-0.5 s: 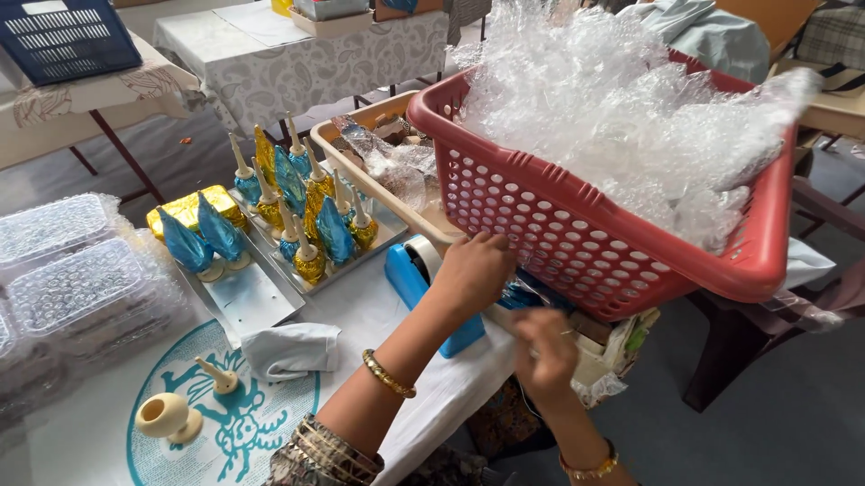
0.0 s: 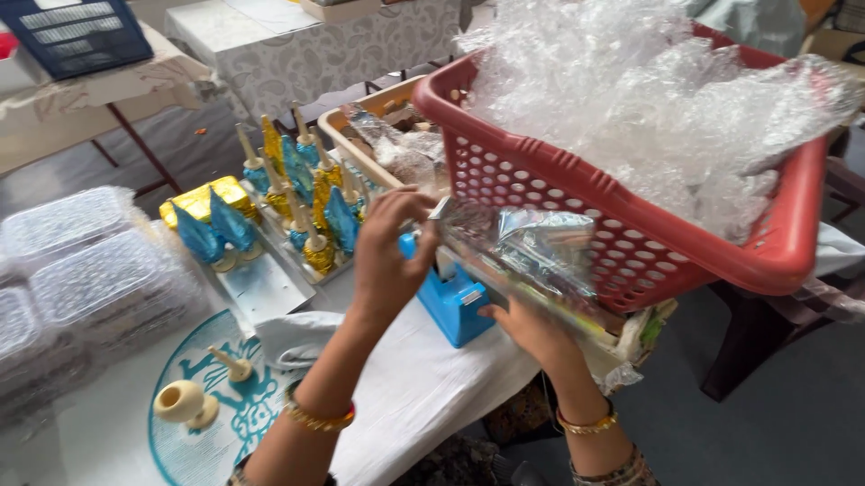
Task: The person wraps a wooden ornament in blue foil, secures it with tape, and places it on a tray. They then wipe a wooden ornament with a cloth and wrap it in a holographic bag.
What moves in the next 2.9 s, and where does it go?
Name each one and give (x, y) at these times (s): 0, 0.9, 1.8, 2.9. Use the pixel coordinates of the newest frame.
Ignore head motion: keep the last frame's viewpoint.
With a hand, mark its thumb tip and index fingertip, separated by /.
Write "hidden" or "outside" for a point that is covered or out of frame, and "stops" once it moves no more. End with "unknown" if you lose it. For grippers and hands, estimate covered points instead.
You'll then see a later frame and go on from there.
silver holographic bag: (520, 257) (279, 468) (295, 426) (297, 430)
wooden ornament lid with pointed stem: (234, 366) (234, 366) (234, 366) (164, 369)
left hand: (433, 229)/(431, 229) (237, 473)/(231, 461) (292, 469)/(303, 424) outside/(297, 412)
right hand: (485, 310)/(501, 270) (318, 462)/(303, 425) (317, 357)/(297, 330) (175, 375)/(169, 368)

